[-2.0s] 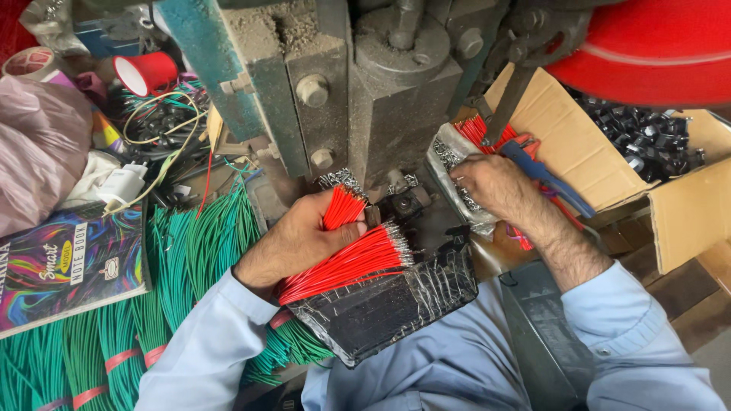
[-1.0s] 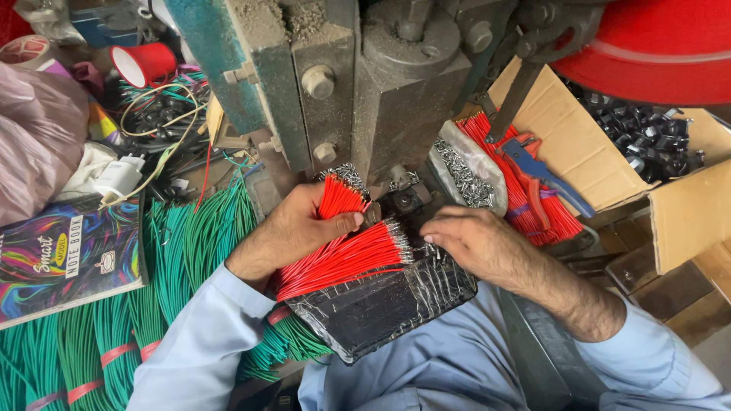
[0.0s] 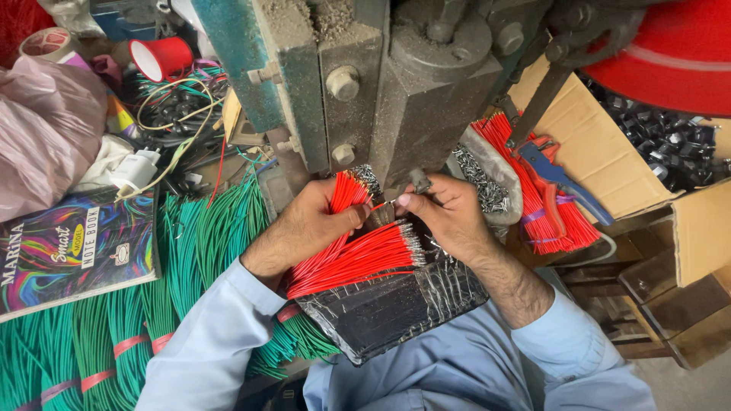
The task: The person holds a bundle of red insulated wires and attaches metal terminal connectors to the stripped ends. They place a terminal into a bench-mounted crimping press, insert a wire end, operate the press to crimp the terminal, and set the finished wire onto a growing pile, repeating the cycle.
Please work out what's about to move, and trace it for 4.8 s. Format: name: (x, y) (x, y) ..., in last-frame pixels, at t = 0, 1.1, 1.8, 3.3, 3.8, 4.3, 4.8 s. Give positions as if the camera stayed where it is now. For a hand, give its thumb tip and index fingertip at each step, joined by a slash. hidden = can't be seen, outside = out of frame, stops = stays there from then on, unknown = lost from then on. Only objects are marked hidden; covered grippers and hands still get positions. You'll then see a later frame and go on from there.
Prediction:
left hand: (365, 211)/(366, 213) (368, 213)/(371, 213) (369, 216)/(368, 217) (377, 221)/(377, 214) stops
right hand: (404, 200)/(402, 200) (400, 206)/(398, 202) (401, 207)/(397, 202) (451, 251)/(449, 240) (452, 242)/(450, 235) (452, 237)/(451, 233) (452, 235)/(452, 231)

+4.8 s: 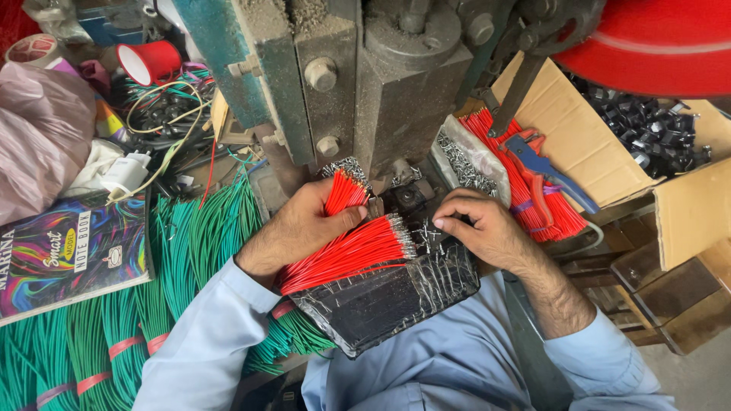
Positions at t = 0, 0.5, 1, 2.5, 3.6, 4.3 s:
right hand: (439, 225)/(439, 221) (439, 221)/(441, 219) (439, 221)/(441, 219) (438, 221)/(439, 219) (418, 192)/(412, 187) (387, 196)/(386, 195)

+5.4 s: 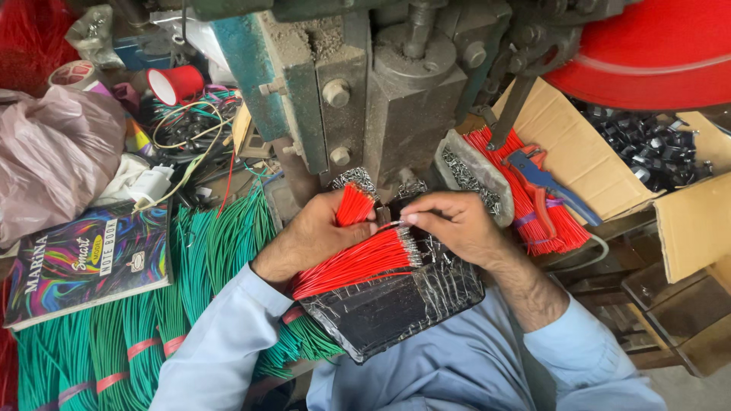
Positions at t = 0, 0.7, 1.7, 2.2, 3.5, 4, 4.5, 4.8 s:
left hand: (375, 226)/(374, 218) (373, 222)/(371, 218) (371, 221)/(371, 220) (371, 221)/(367, 222) (372, 228)/(368, 220) (371, 221)/(368, 215) stops
right hand: (413, 219)/(405, 212) (439, 233)/(441, 228) (430, 222)/(431, 215) (421, 213)/(417, 206) (423, 222)/(415, 215) (439, 215)/(434, 209) (397, 206)/(394, 204) (395, 207)/(392, 202)

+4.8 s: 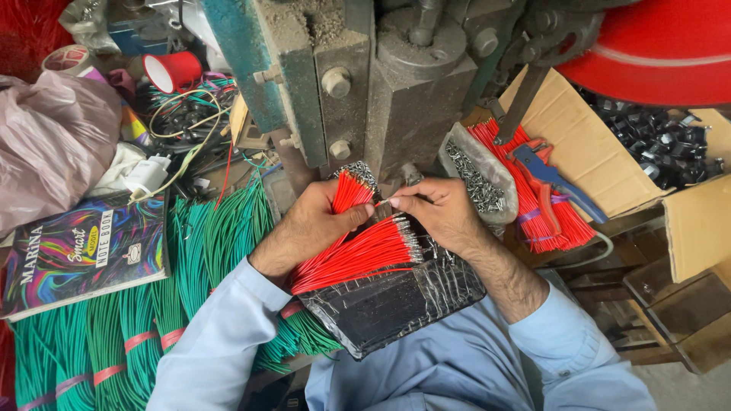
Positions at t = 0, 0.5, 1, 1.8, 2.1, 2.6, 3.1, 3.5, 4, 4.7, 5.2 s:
bundle of red wires with stripped ends: (351, 194) (353, 193) (356, 200) (351, 197) (351, 197) (350, 195) (355, 200) (354, 198) (351, 198) (375, 238) (397, 284)
pile of red wires with metal terminals: (358, 253) (358, 253) (358, 253) (358, 253) (358, 253) (358, 253) (358, 253) (358, 253) (358, 253) (360, 275) (390, 254)
left hand: (370, 211)/(369, 211) (373, 211)/(369, 212) (377, 222)/(375, 213) (371, 214)/(371, 213) (369, 212)/(366, 212) (367, 209)/(367, 211) (375, 222)/(372, 214) (373, 216)/(372, 213) (369, 213)/(367, 212) (389, 259)/(386, 240) (403, 302)/(407, 279)
right hand: (397, 202)/(394, 197) (396, 203)/(394, 198) (415, 216)/(407, 210) (434, 197)/(424, 195) (407, 203)/(402, 197) (397, 201)/(394, 199) (417, 220)/(410, 211) (436, 225)/(434, 219) (414, 197)/(411, 191) (405, 203)/(398, 198) (409, 208)/(404, 193)

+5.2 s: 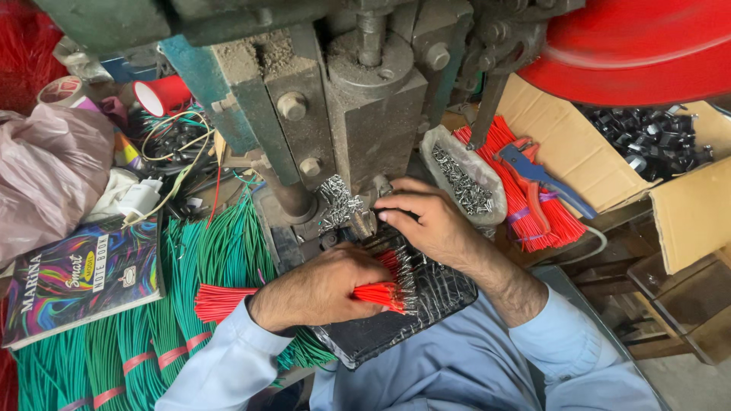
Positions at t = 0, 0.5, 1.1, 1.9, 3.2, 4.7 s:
bundle of red wires with stripped ends: (377, 295) (362, 276) (326, 207) (328, 208) (343, 221) (330, 208)
pile of red wires with metal terminals: (371, 265) (358, 300) (343, 275) stops
left hand: (383, 313)/(387, 289) (378, 297)/(378, 282) (345, 221)/(344, 218) (345, 223)/(346, 214) (361, 242)/(360, 232) (348, 224)/(349, 218)
right hand: (387, 218)/(382, 203) (384, 223)/(391, 216) (381, 207)/(376, 205) (378, 212)/(375, 209) (415, 227)/(405, 217) (378, 213)/(375, 208)

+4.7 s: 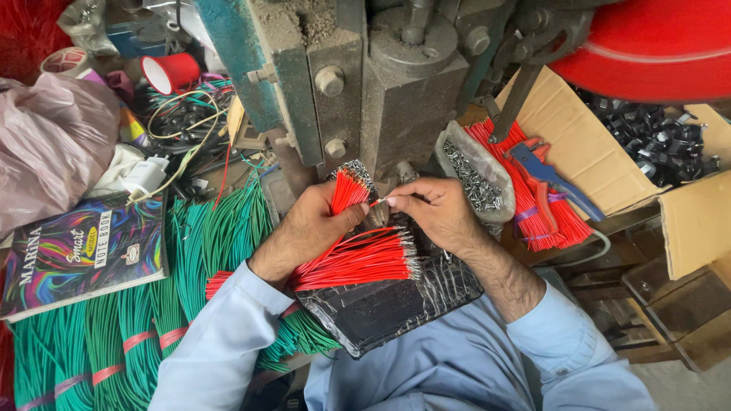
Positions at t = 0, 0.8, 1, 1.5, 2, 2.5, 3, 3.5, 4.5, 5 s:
bundle of red wires with stripped ends: (348, 193) (358, 204) (355, 202) (355, 198) (350, 196) (346, 193) (349, 192) (354, 203) (356, 206) (348, 197)
left hand: (366, 209)/(367, 204) (375, 226)/(375, 214) (374, 218)/(375, 215) (374, 217)/(376, 210) (371, 214)/(371, 212) (364, 209)/(366, 204) (366, 210)/(368, 206) (374, 225)/(371, 217) (375, 229)/(374, 222) (365, 214)/(367, 211)
right hand: (394, 201)/(391, 196) (437, 216)/(432, 210) (449, 232)/(443, 222) (444, 234)/(433, 223) (433, 210)/(427, 207) (394, 202)/(391, 200) (395, 203)/(392, 199) (418, 220)/(410, 212) (429, 221)/(428, 217) (410, 203)/(399, 196)

